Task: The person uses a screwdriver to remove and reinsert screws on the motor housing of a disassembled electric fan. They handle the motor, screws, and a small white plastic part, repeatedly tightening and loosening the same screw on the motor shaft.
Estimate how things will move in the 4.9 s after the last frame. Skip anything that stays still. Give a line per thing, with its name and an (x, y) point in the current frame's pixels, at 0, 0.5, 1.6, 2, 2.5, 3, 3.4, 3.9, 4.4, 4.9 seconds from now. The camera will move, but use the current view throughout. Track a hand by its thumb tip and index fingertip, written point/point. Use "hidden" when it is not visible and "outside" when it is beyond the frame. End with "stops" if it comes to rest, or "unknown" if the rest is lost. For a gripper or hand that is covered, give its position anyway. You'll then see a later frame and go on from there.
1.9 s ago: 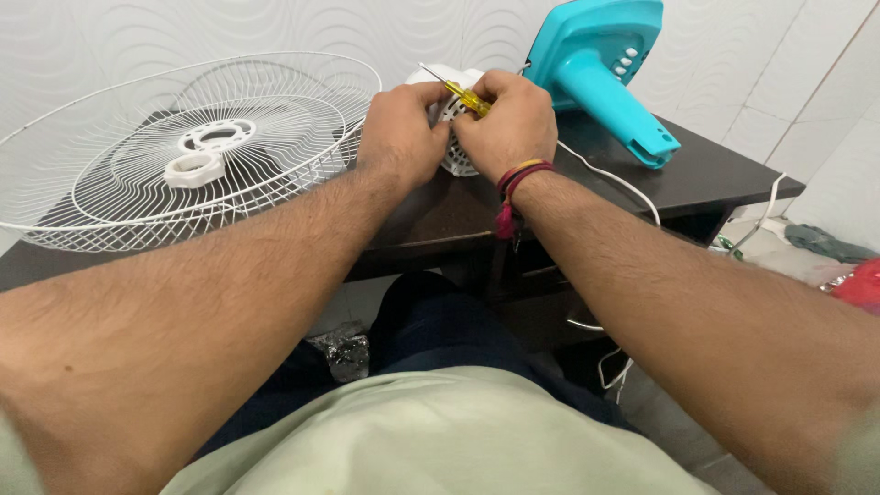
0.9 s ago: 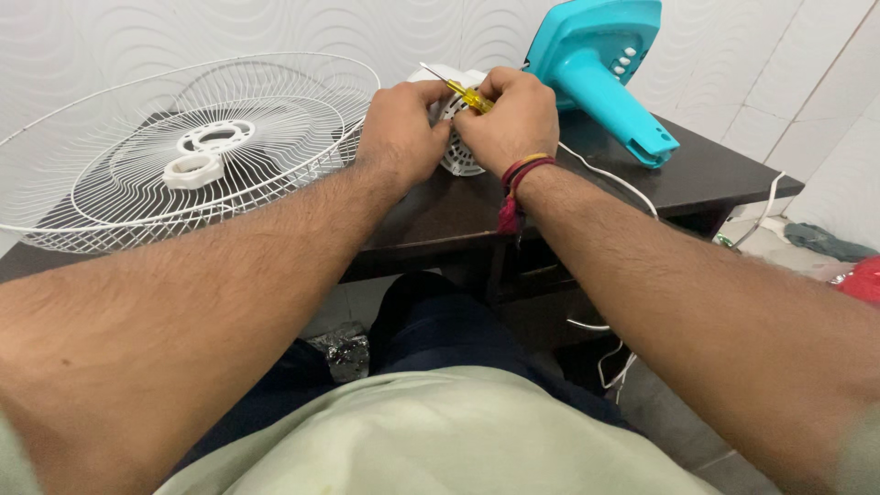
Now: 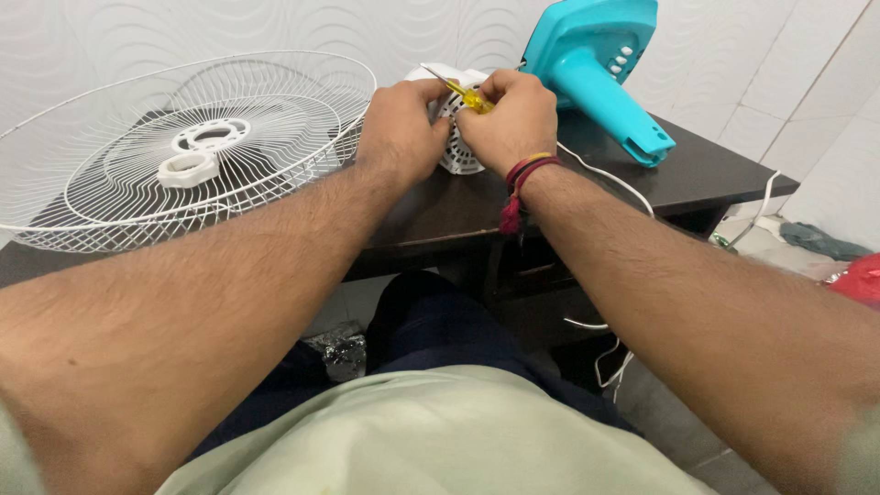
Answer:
white fan motor: (458, 120) (463, 119) (461, 116) (475, 119) (485, 110) (484, 112) (474, 113) (477, 95) (478, 96) (469, 91)
yellow-handled screwdriver: (466, 95) (580, 103) (522, 126) (542, 137) (596, 116) (573, 148) (571, 153) (568, 159) (564, 166) hidden
left hand: (446, 120)/(449, 90) (442, 128)/(448, 85) (431, 132)/(432, 89) (429, 139)/(428, 76) (457, 156)/(468, 142) (453, 156)/(460, 133) (451, 159)/(444, 94) (456, 123)/(434, 71) (498, 105)/(487, 38) (490, 107)/(444, 19)
right hand: (467, 111)/(479, 105) (556, 102)/(545, 122) (502, 168)/(516, 151) (540, 182)/(552, 174) (581, 126)/(580, 138) (574, 153)/(585, 127) (509, 122)/(499, 127) (506, 75)/(511, 79) (485, 56)/(493, 57) (535, 181)/(540, 172)

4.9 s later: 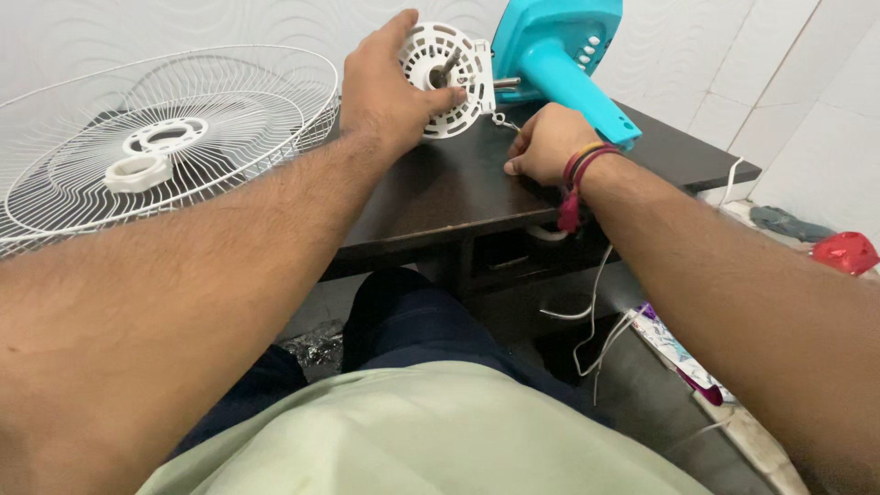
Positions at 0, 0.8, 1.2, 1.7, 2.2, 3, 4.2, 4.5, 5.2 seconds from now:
left hand: (461, 96)/(412, 7) (450, 75)/(386, 19) (438, 56)/(370, 56) (420, 58)/(364, 82) (461, 88)/(424, 37) (471, 67)/(454, 58) (479, 65)/(458, 63) (475, 72)/(459, 65) (471, 73)/(466, 62)
right hand: (509, 170)/(514, 161) (529, 178)/(523, 166) (519, 178)/(518, 163) (516, 122)/(514, 120) (491, 111)/(485, 112) (490, 103)/(511, 65) (476, 66)/(507, 13) (483, 76)/(509, 14) (478, 91)/(494, 34)

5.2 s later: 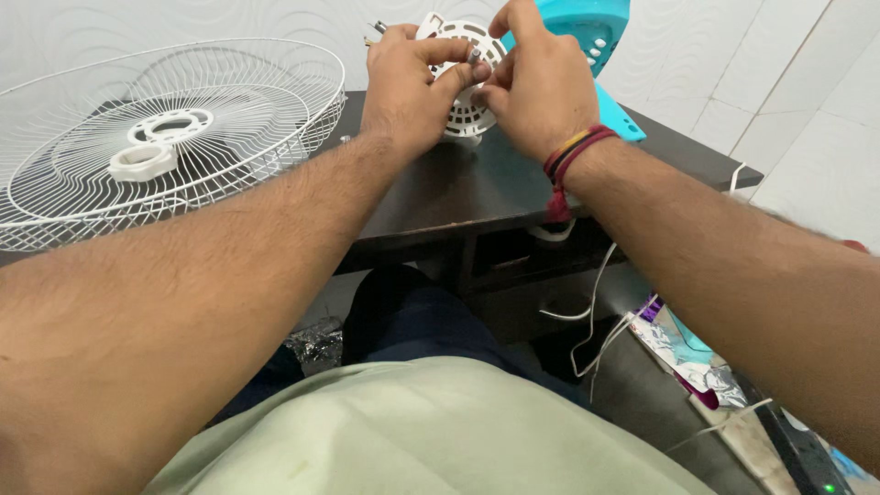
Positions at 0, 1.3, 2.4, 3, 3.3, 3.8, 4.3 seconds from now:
white fan motor: (461, 78) (461, 80) (449, 86) (443, 95) (446, 96) stops
yellow-handled screwdriver: hidden hidden (524, 131) (534, 105) (509, 133) (509, 144) (506, 146)
left hand: (478, 74)/(473, 63) (475, 76)/(469, 69) (472, 91)/(462, 85) (459, 115)/(461, 107) (469, 132)/(462, 115) (472, 136)/(464, 117) (477, 142)/(468, 126)
right hand: (484, 92)/(501, 36) (488, 101)/(511, 42) (538, 142)/(530, 135) (534, 104)/(541, 108) (510, 130)/(526, 128) (511, 145)/(524, 149) (506, 142)/(518, 144)

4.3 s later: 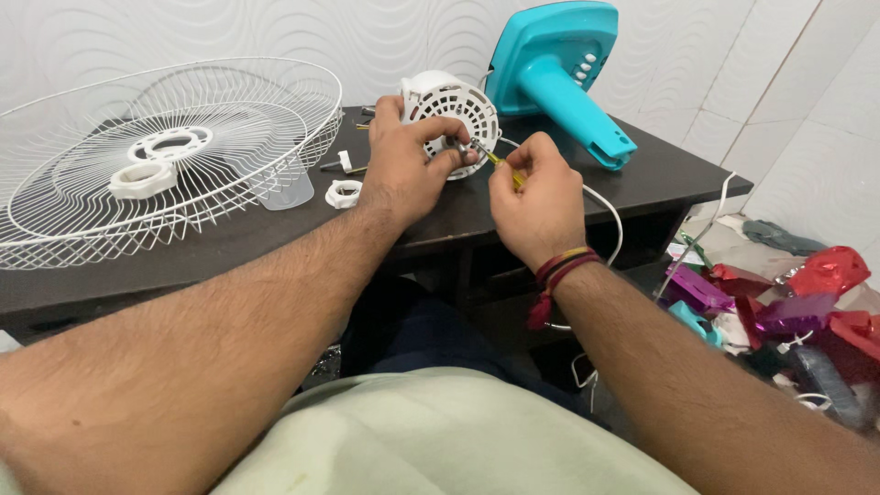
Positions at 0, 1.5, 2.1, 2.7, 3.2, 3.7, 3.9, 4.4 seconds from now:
left hand: (474, 162)/(465, 146) (471, 169)/(464, 151) (470, 168)/(462, 149) (462, 171)/(462, 148) stops
right hand: (502, 163)/(513, 164) (486, 165)/(493, 164) (490, 169)/(503, 159) (484, 161)/(492, 157) (474, 162)/(487, 158) (485, 162)/(487, 166) (478, 167)/(485, 161) (475, 166)/(484, 158)

